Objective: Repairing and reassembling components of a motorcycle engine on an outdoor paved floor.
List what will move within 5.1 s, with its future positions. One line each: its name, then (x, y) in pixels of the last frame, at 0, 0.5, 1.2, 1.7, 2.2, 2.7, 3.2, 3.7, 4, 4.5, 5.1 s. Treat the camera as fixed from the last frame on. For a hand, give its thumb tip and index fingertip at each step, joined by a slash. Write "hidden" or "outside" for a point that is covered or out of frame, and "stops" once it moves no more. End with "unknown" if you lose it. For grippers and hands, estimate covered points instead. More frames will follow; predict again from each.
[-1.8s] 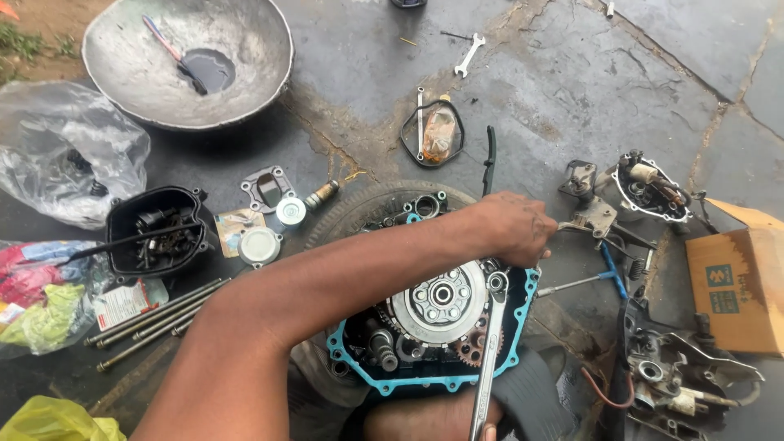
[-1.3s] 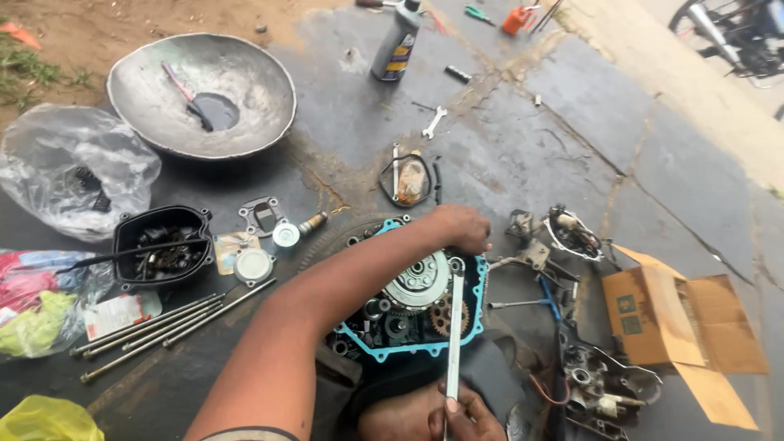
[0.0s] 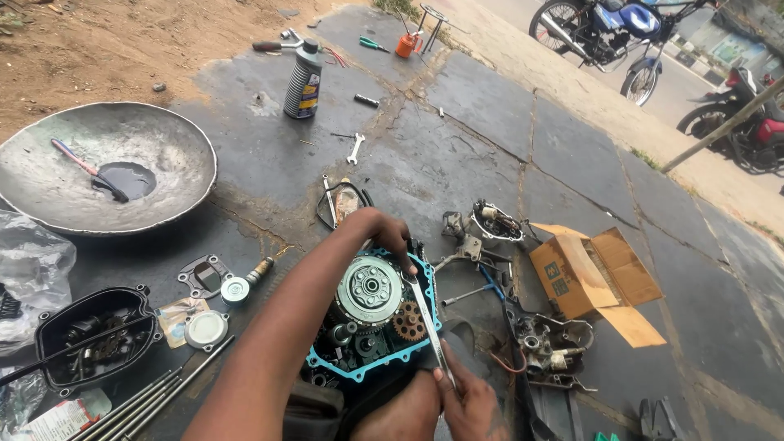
long steel ring spanner: (432, 333) (428, 324) (434, 319) (434, 319) (429, 321) (432, 320) (432, 315) (436, 330) (452, 338) (448, 338) (457, 348)
left hand: (410, 274)/(400, 245) (409, 269)/(399, 253) (390, 265)/(378, 263) (386, 253)/(385, 249) (385, 264)/(391, 247) (387, 265)/(390, 253) (392, 270)/(383, 246) (396, 272)/(404, 238) (451, 364)/(465, 300) (419, 330)/(421, 247) (417, 329)/(426, 230)
right hand: (437, 370)/(447, 341) (439, 363)/(441, 327) (457, 354)/(455, 322) (449, 351)/(453, 316) (447, 359)/(451, 321) (444, 356)/(451, 317) (447, 354)/(453, 314) (496, 346)/(513, 340) (544, 359)/(555, 359) (542, 355)/(549, 359) (564, 407)/(564, 403)

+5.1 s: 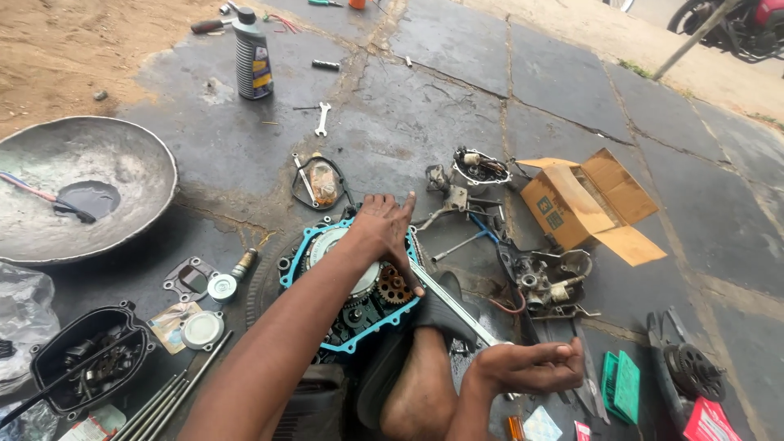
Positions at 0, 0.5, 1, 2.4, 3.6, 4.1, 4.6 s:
long steel ring spanner: (456, 307) (462, 303) (461, 290) (435, 254) hidden hidden hidden
left hand: (412, 297)/(406, 192) (418, 295)/(412, 186) (424, 292)/(415, 182) (415, 192)/(371, 176) (215, 404)/(164, 348) (354, 374)/(282, 300) (364, 344)/(281, 295)
right hand: (569, 351)/(569, 344) (562, 416)/(576, 381) outside/(622, 424) (453, 275)/(452, 249) unknown

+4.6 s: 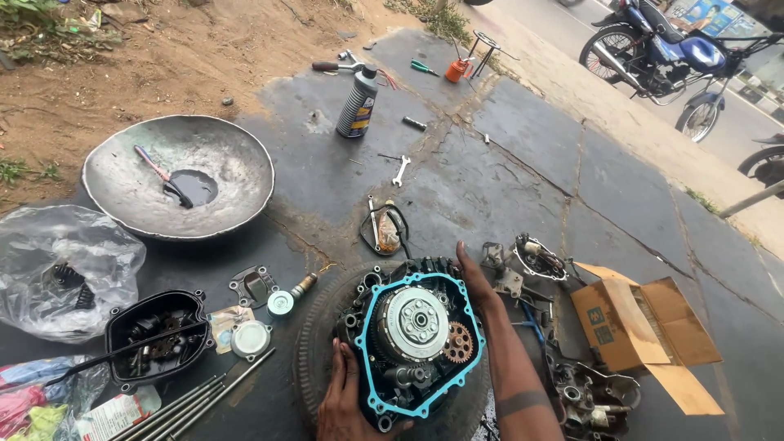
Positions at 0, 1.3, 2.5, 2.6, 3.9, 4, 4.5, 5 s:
left hand: (408, 415)/(341, 338) (387, 404)/(339, 326) (272, 440)/(240, 356) outside/(237, 375) (529, 292)/(537, 267) (510, 306)/(521, 280) (482, 301)/(491, 275) (451, 298)/(455, 276)
right hand: (462, 243)/(445, 270) (523, 303)/(480, 311) (566, 370)/(550, 370) (568, 367)/(553, 368) (454, 322)/(455, 312) (451, 322)/(450, 314) (454, 322)/(460, 318) (461, 327)/(456, 307)

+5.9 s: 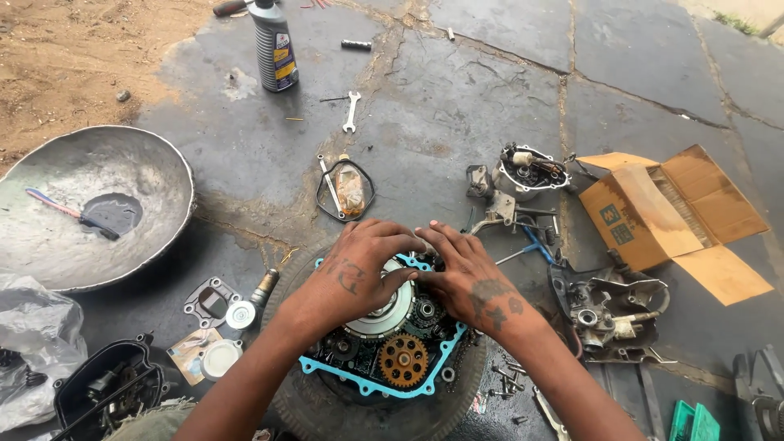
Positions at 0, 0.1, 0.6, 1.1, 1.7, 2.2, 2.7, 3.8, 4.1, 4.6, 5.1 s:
left hand: (413, 278)/(421, 249) (410, 274)/(416, 249) (405, 274)/(410, 243) (406, 278)/(407, 243) (405, 285)/(410, 250) (411, 297)/(415, 260) (411, 297)/(413, 262) (409, 299)/(410, 264) (409, 298)/(411, 262) (424, 286)/(398, 284) (421, 299)/(407, 278)
right hand: (432, 292)/(420, 282) (437, 299)/(430, 292) (446, 298)/(435, 302) (440, 300)/(436, 296) (440, 308)/(438, 307) (440, 309)/(435, 306) (441, 307)/(426, 301) (433, 309)/(417, 297) (434, 308)/(429, 301) (430, 305)/(438, 300) (424, 294)/(439, 305)

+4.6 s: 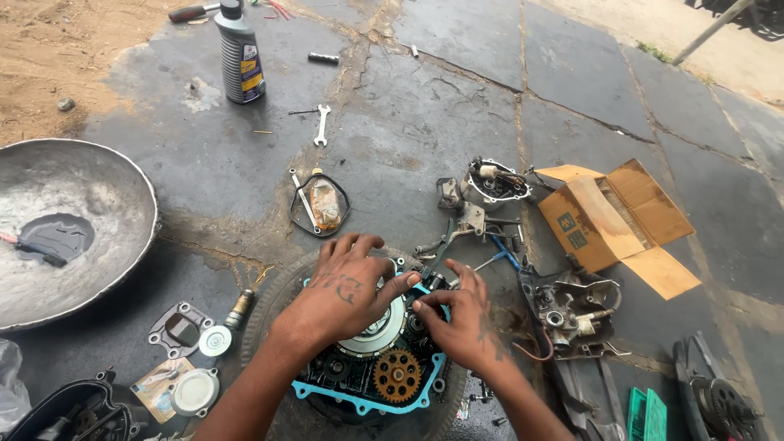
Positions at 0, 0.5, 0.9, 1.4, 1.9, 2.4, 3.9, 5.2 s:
left hand: (414, 288)/(386, 288) (414, 300)/(395, 282) (409, 312)/(395, 280) (420, 307)/(394, 290) (466, 261)/(410, 286) (452, 258)/(386, 278) (400, 239)/(348, 261) unknown
right hand: (415, 308)/(422, 303) (407, 298)/(421, 308) (413, 301)/(424, 300) (485, 311)/(480, 303) (506, 333)/(497, 330) (506, 337)/(497, 333) outside outside

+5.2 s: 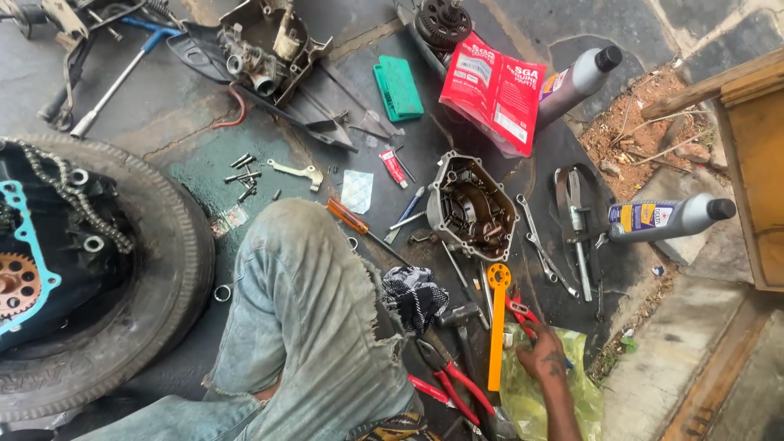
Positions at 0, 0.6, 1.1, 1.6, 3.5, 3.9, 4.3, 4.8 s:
red-handled pliers: (523, 315) (422, 262) (277, 188) (32, 169) hidden hidden hidden hidden

